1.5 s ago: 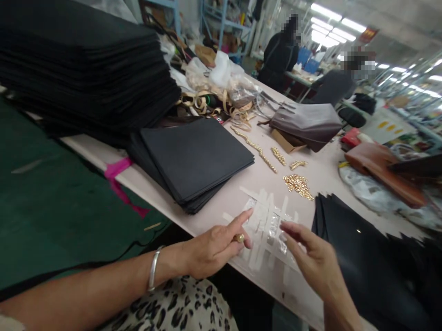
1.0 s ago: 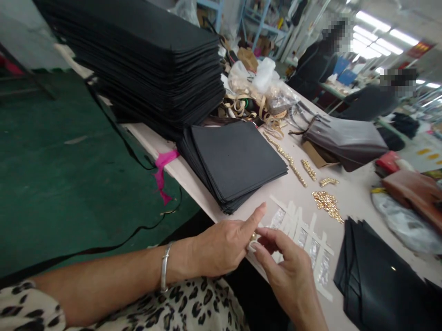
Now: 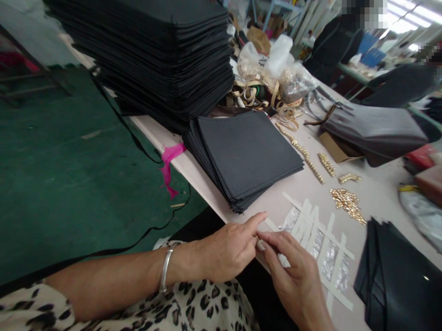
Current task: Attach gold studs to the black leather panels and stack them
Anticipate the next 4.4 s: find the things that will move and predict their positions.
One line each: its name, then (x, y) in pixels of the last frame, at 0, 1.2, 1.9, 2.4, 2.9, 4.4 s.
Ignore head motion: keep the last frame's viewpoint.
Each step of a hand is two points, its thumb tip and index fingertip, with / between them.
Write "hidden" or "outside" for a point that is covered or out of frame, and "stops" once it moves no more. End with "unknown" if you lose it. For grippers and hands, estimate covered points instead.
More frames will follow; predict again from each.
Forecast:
black leather panel: (247, 154) (247, 154) (247, 154) (247, 154) (247, 154) (228, 186)
small gold stud: hidden (261, 238) (262, 243) hidden hidden (228, 187)
left hand: (256, 241)/(267, 215) (263, 245)/(274, 214) (262, 249)/(276, 217) (251, 249)/(273, 221) (219, 243)/(251, 211) (200, 189)/(210, 183)
right hand: (266, 246)/(257, 238) (266, 246)/(259, 237) (266, 250)/(258, 241) (260, 247)/(248, 239) unknown

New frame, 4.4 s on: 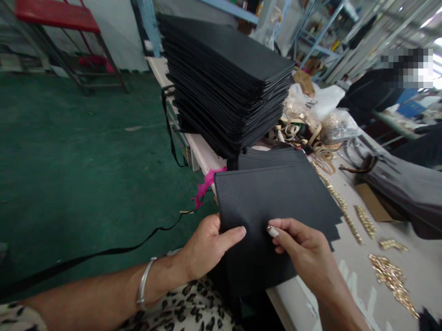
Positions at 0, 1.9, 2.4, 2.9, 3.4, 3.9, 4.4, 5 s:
black leather panel: (266, 225) hidden hidden outside outside outside outside outside
right hand: (270, 227)/(266, 225) (384, 278)/(370, 273) (381, 278)/(374, 263) (405, 306)/(389, 291) outside outside outside outside

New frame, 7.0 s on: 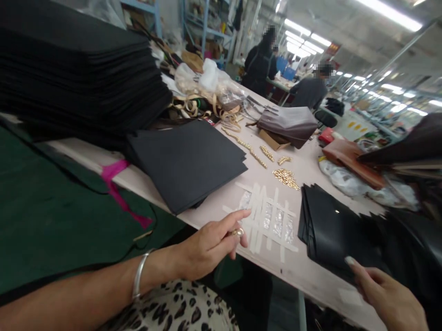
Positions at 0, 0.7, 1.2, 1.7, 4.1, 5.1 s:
black leather panel: (190, 161) (190, 161) (190, 161) (190, 193) (246, 223) (250, 210)
small gold stud: (239, 232) (170, 217) (187, 154) (186, 180) hidden hidden
left hand: (240, 235)/(252, 214) (197, 221)/(208, 193) (145, 186)/(149, 188) (166, 186)/(171, 196) (234, 254)/(253, 235) (235, 251)/(241, 238)
right hand: (344, 259)/(350, 267) (199, 226)/(186, 225) (200, 158)/(200, 158) (198, 186)/(198, 186) (286, 181)/(284, 180) (244, 220)/(244, 225)

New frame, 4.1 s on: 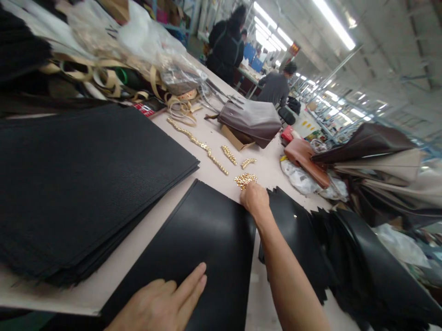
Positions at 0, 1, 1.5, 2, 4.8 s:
black leather panel: (197, 262) (199, 248) (201, 251) (203, 254) (301, 239)
left hand: (175, 320)/(205, 279) outside/(183, 300) unknown
right hand: (250, 190)/(249, 188) (192, 264)/(194, 266) (110, 182)/(112, 171) (210, 273)/(203, 270) (206, 263)/(201, 245)

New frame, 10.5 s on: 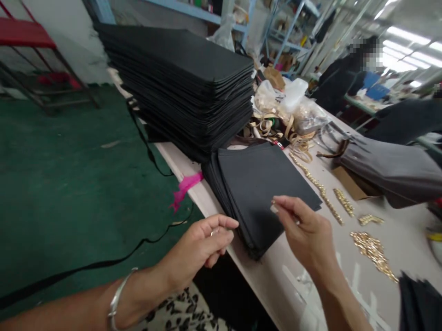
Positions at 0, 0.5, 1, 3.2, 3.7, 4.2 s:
black leather panel: (266, 191) (257, 221) (264, 259) (325, 309) (323, 307) (322, 304)
small gold stud: (274, 202) (255, 228) (288, 260) hidden hidden hidden
left hand: (236, 234)/(238, 229) (233, 226)/(233, 221) (259, 292)/(233, 318) outside/(320, 322) unknown
right hand: (278, 207)/(273, 202) (264, 229)/(254, 228) (293, 269)/(287, 261) (427, 313)/(410, 295) unknown

